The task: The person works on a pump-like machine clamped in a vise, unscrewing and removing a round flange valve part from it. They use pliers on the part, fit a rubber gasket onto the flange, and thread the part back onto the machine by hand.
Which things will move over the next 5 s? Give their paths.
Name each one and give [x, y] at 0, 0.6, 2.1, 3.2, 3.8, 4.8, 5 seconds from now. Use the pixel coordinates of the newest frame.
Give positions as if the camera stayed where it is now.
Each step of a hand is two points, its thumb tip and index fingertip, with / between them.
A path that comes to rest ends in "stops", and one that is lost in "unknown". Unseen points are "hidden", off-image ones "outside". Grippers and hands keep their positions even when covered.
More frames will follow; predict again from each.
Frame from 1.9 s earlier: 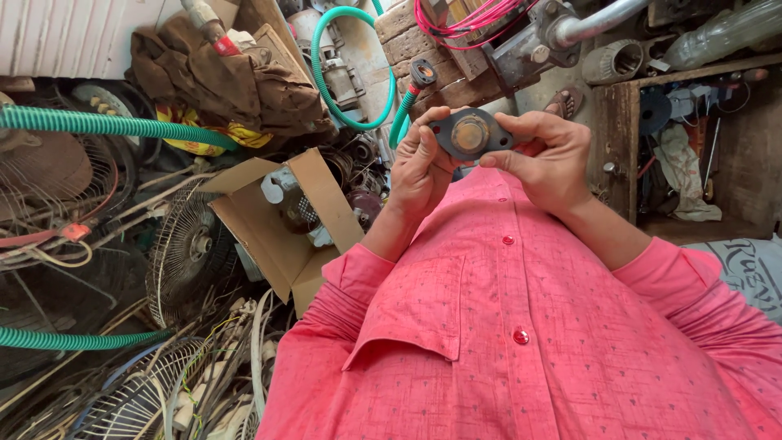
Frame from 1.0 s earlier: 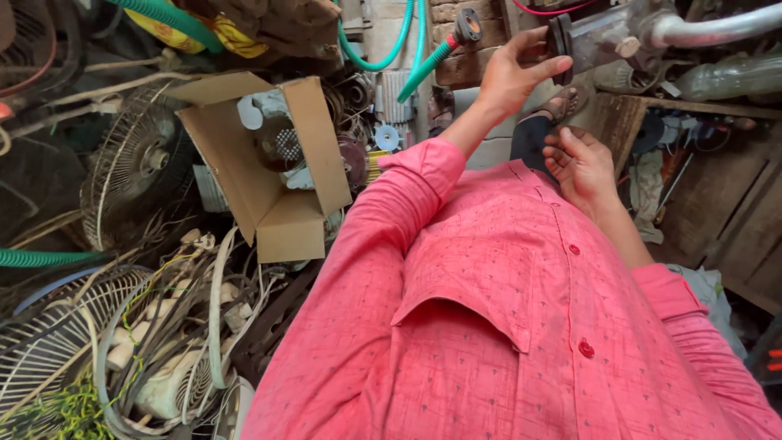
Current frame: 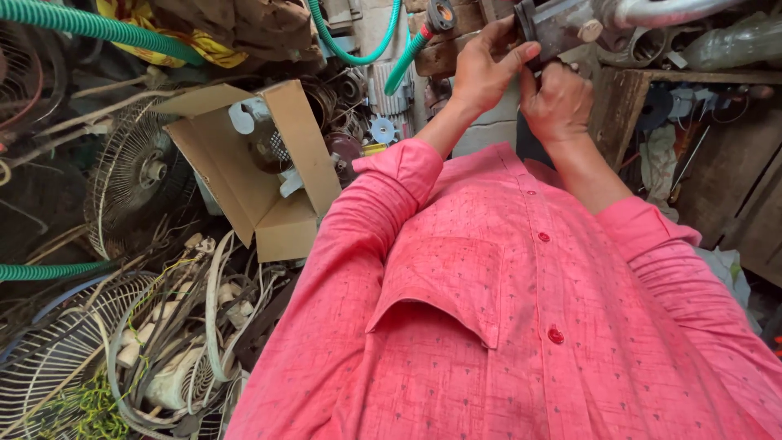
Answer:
black oval rubber gasket with brass centre: [527, 27] [517, 50] [486, 46] hidden hidden hidden hidden
green hose with metal flange end: [384, 44] [354, 56] [355, 66] [360, 15] outside outside outside
dark metal bolt: hidden hidden hidden [540, 96] hidden hidden outside
left hand: [547, 39]/[525, 5] [431, 45]/[428, 13] [451, 84]/[464, 79] [464, 66]/[460, 44] [439, 55]/[431, 45] [450, 56]/[441, 24] [462, 57]/[455, 22]
right hand: [523, 67]/[539, 79] [513, 80]/[532, 99] [483, 73]/[506, 84] [533, 100]/[543, 85] outside outside outside

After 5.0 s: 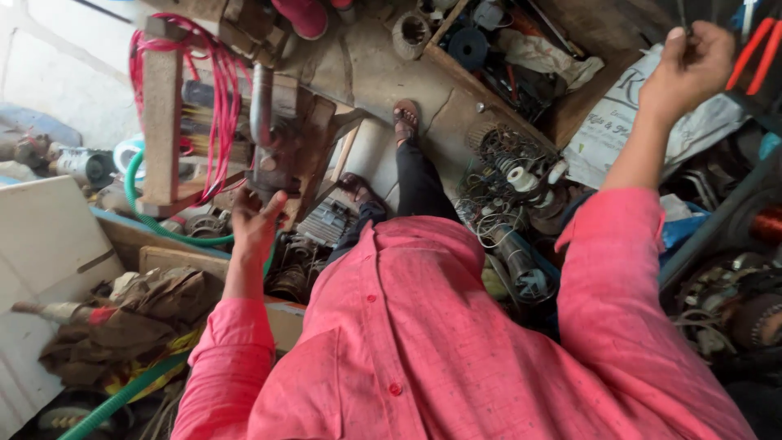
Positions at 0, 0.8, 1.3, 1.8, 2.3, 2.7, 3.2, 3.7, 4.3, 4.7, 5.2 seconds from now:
green hose with metal flange end: [195, 241] [215, 244] [216, 243] [218, 244] [221, 243] stops
dark metal bolt: [682, 17] [310, 203] [298, 212] [297, 209] [295, 210] hidden hidden hidden hidden hidden hidden
left hand: [284, 193]/[266, 178] [292, 184]/[270, 170] [293, 184]/[267, 169] [289, 186]/[264, 174] [292, 183]/[272, 171] [297, 164]/[275, 143] [300, 157]/[275, 145] [301, 158]/[278, 145] [303, 162]/[280, 148] stops
right hand: [683, 16]/[702, 12] [316, 217]/[318, 219] [308, 208]/[306, 209] [302, 211]/[296, 207] [299, 211]/[300, 206] [314, 186]/[311, 175] [301, 180]/[296, 167] [302, 181]/[296, 168] [301, 182]/[302, 186] [302, 184]/[299, 174] [302, 193]/[299, 176]

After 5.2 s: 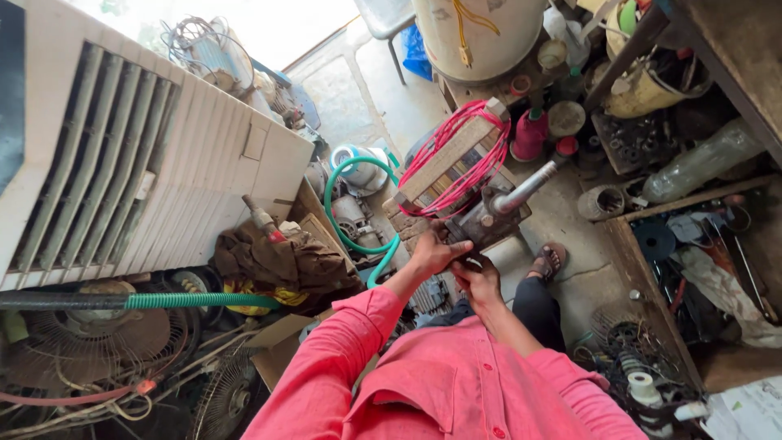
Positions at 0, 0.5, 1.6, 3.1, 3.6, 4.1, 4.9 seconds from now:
dark metal bolt: hidden hidden hidden [440, 286] [450, 277] [462, 264] [464, 262]
left hand: [471, 243]/[459, 222] [467, 247]/[453, 225] [457, 251]/[444, 232] [440, 267]/[438, 246] [453, 260]/[447, 242] [473, 241]/[461, 220] [473, 241]/[461, 223]
right hand: [455, 262]/[460, 249] [450, 267]/[455, 261] [449, 274]/[453, 263] [434, 295]/[458, 277] [443, 288]/[466, 271] [458, 272]/[481, 257] [458, 270]/[479, 256]

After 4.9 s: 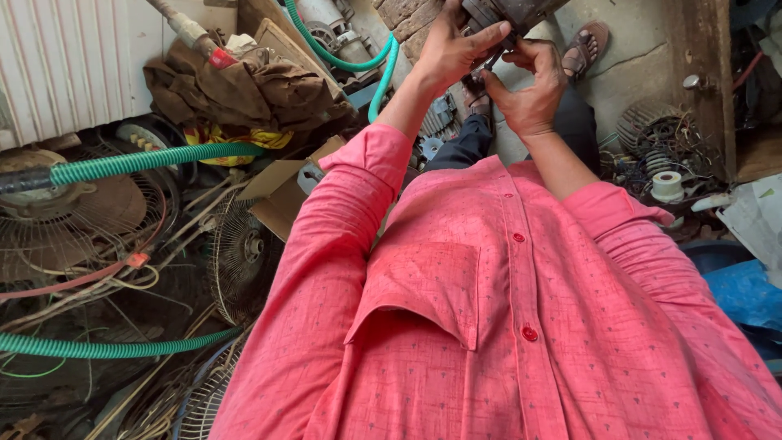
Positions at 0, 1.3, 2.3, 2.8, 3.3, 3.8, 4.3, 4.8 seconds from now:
green hose with metal flange end: [364, 66] [356, 55] [363, 52] [366, 50] [366, 50] [369, 49] [373, 52] [374, 52]
dark metal bolt: [492, 60] hidden hidden hidden hidden hidden hidden [473, 90]
left hand: [509, 22]/outside [516, 17]/outside [509, 21]/outside [507, 24]/outside [507, 25]/outside [497, 38]/outside [488, 40]/outside [476, 65]/[459, 38]
right hand: [483, 72]/[516, 47] [487, 47]/[495, 36] [479, 51]/[478, 56] [484, 55]/[483, 47] [479, 56]/[480, 52] [478, 74]/[482, 62] [472, 82]/[479, 67] [465, 104]/[495, 66]

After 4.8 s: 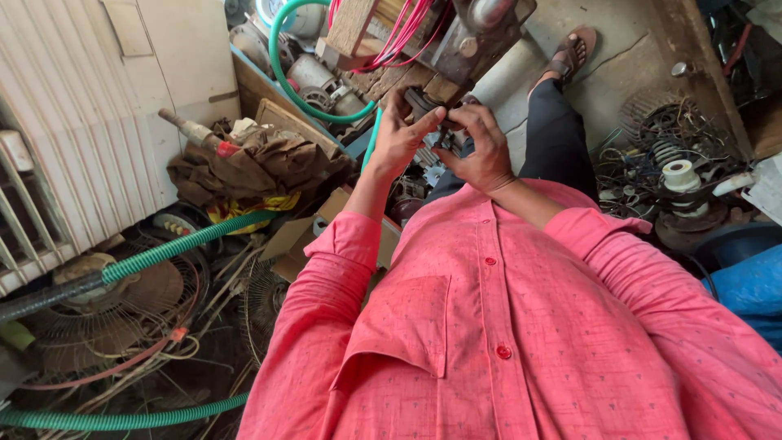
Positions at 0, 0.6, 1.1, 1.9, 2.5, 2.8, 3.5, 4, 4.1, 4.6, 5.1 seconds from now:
green hose with metal flange end: [349, 119] [346, 121] [347, 124] [339, 132] [345, 125] [352, 118] [342, 116] stops
dark metal bolt: [441, 134] [446, 133] [453, 118] [461, 105] [454, 109] [458, 107] hidden hidden hidden hidden hidden
left hand: [441, 112]/[423, 89] [444, 103]/[435, 81] [448, 101]/[431, 76] [461, 85]/[458, 79] [464, 73]/[451, 62] [468, 77]/[439, 43] [471, 65]/[447, 31] [465, 65]/[453, 40] [466, 69]/[454, 45] [443, 73]/[439, 59] [440, 73]/[442, 70]
right hand: [439, 147]/[455, 112] [442, 139]/[455, 104] [449, 119]/[457, 104] [453, 108]/[466, 89] [455, 105]/[468, 98] [461, 111]/[466, 101] [456, 92]/[455, 93] [453, 95]/[450, 102] [454, 96]/[448, 103] [457, 110]/[454, 103] [451, 114]/[441, 115]

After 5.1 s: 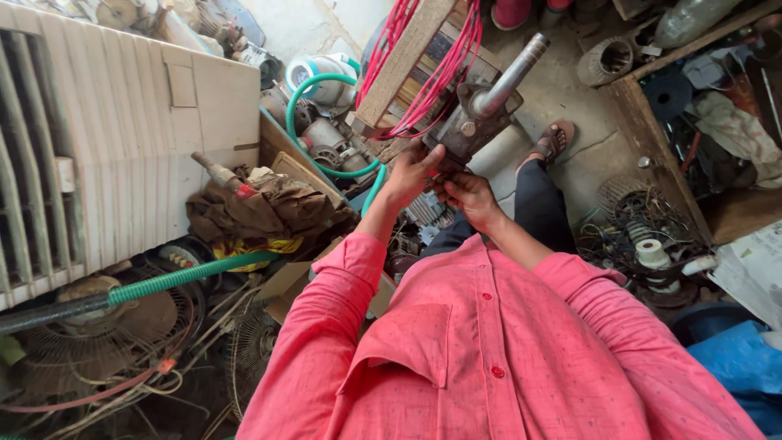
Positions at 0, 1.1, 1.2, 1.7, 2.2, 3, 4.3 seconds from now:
left hand: [439, 148]/[442, 146] [452, 146]/[442, 123] stops
right hand: [447, 181]/[439, 181] [446, 167]/[448, 170] [446, 167]/[449, 166] [445, 170]/[441, 172] [444, 170]/[442, 178] stops

